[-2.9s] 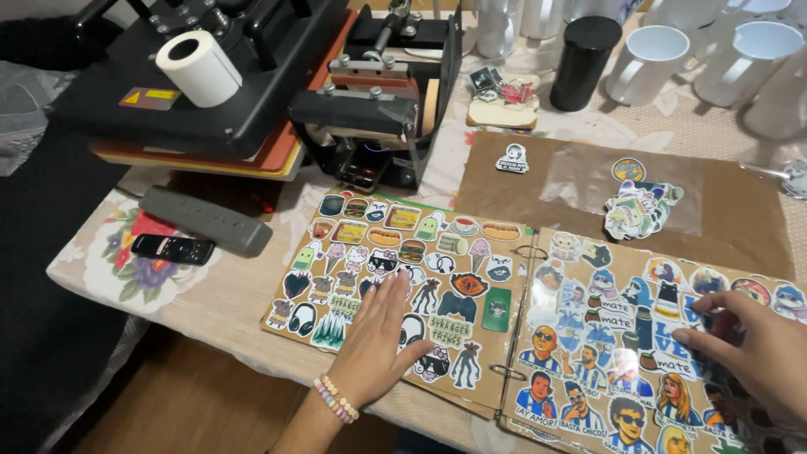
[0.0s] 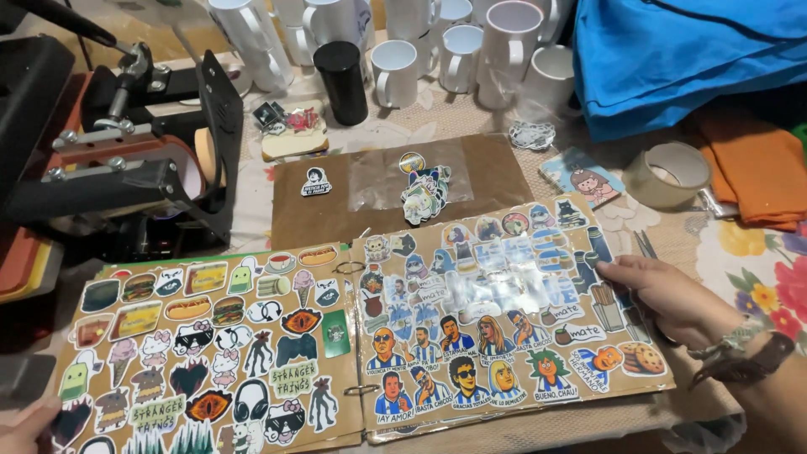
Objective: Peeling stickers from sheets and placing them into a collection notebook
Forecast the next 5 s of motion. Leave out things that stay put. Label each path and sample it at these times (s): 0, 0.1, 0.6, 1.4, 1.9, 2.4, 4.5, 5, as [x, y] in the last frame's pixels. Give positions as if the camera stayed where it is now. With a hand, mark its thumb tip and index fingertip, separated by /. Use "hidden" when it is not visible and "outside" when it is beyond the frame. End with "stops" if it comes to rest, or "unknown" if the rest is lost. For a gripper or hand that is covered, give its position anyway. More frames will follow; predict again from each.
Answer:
black-handled scissors: [648, 252] [648, 252] [648, 252] hidden hidden hidden [653, 299] [584, 333]
small piece of clear tape: hidden hidden hidden [361, 399] [384, 410] hidden [244, 392] [341, 399]
left hand: [59, 387]/[67, 402] [63, 390]/[72, 396] [78, 412]/[11, 407] [354, 404]/[365, 395] [377, 416]/[381, 403] [97, 425]/[66, 393] [239, 406]/[241, 393] [330, 402]/[339, 389]
right hand: [599, 266]/[593, 277] [599, 269]/[599, 280] [611, 265]/[613, 276] [370, 424]/[365, 401] [397, 413]/[390, 397] [403, 404]/[389, 378] [664, 333]/[658, 298] unknown

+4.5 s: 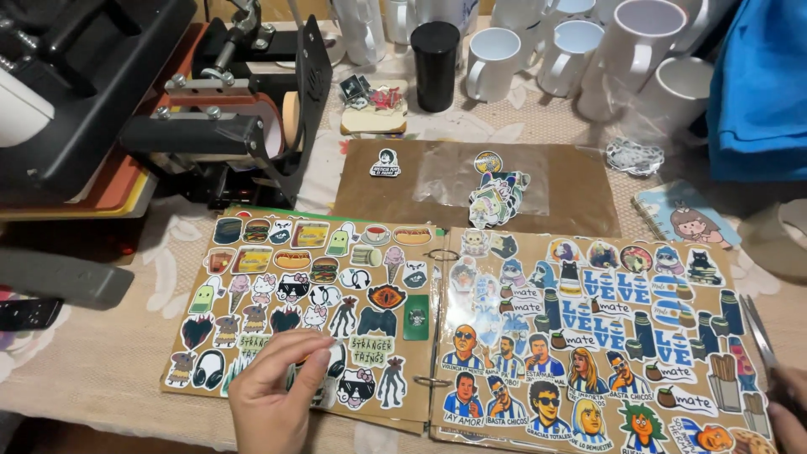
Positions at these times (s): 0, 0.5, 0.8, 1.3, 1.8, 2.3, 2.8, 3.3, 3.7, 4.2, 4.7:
black-handled scissors: [772, 363] [676, 379] [620, 388] [492, 408] [498, 399] [504, 391] [494, 396] outside outside stops
small piece of clear tape: [333, 340] [420, 375] [457, 366] [470, 356] [475, 348] [452, 330] [447, 340] [406, 301] [398, 302] [402, 308] [407, 314]
left hand: [328, 351]/[331, 341] [410, 375]/[419, 365] [444, 367]/[457, 356] [446, 356]/[468, 345] [459, 350]/[478, 339] [428, 346]/[446, 325] [449, 350]/[439, 317] [399, 307]/[381, 270] [390, 304]/[369, 267] [394, 312]/[375, 275] [408, 324]/[383, 280]

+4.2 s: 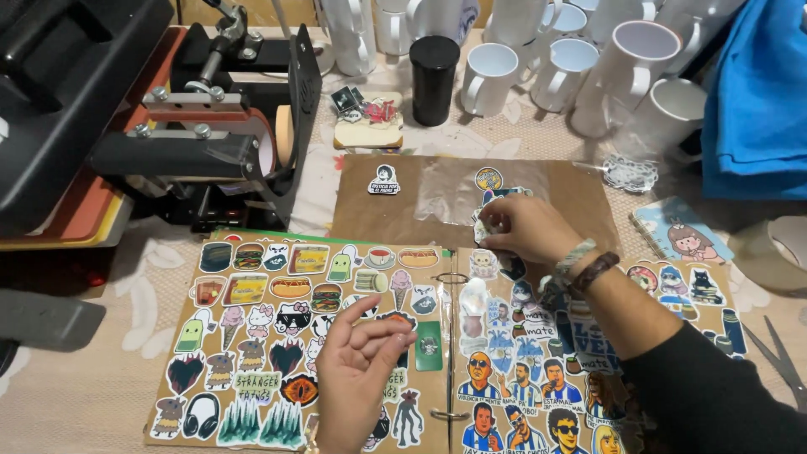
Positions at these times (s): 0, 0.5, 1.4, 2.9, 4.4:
small piece of clear tape: [410, 333] [416, 340] hidden hidden [460, 375]
pale green cartoon sticker: [488, 224] [524, 247] outside outside [542, 268]
left hand: [402, 339]/[379, 299] [418, 350]/[389, 305] outside outside [461, 378]/[431, 321]
right hand: [481, 245]/[483, 221] [515, 261]/[520, 255] outside outside [550, 266]/[549, 238]

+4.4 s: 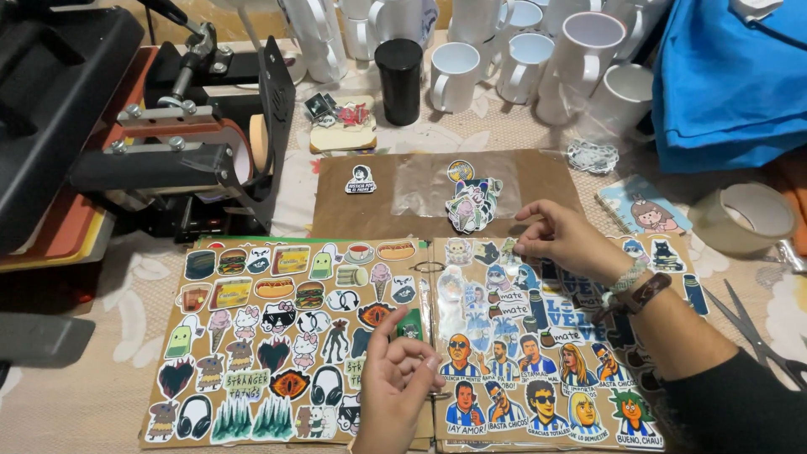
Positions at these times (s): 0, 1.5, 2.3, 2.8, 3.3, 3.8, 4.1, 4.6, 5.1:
small piece of clear tape: [435, 358] [432, 379] [485, 331] [513, 307] [513, 313] hidden hidden hidden hidden
pink and white cartoon sticker: [464, 211] [464, 211] [464, 211] [463, 213] [472, 282] outside outside outside outside
left hand: [436, 361]/[405, 310] [428, 406]/[436, 362] [435, 291]/[445, 276] [462, 223]/[459, 206] [463, 237]/[460, 246] outside outside outside outside
right hand: [518, 249]/[516, 223] [458, 394]/[440, 376] [497, 345]/[490, 324] [518, 321]/[515, 301] [516, 331]/[518, 305] outside outside outside outside

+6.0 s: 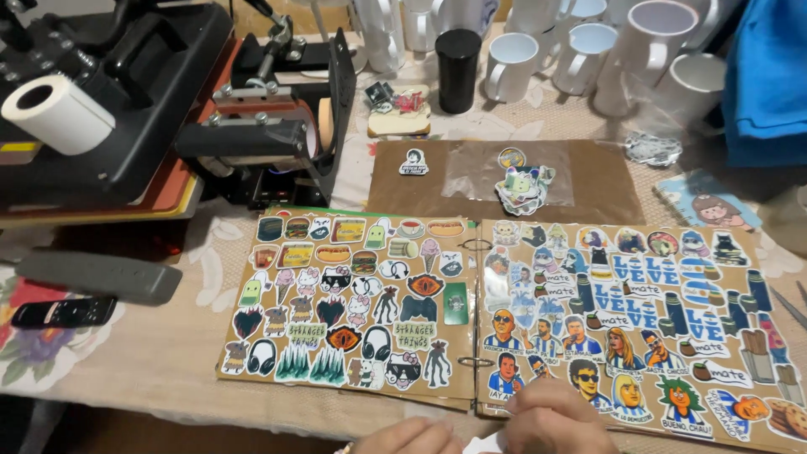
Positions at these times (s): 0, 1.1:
left hand: [456, 452]/[455, 434] [424, 439]/[432, 442]
right hand: [500, 436]/[503, 450] [466, 419]/[450, 439]

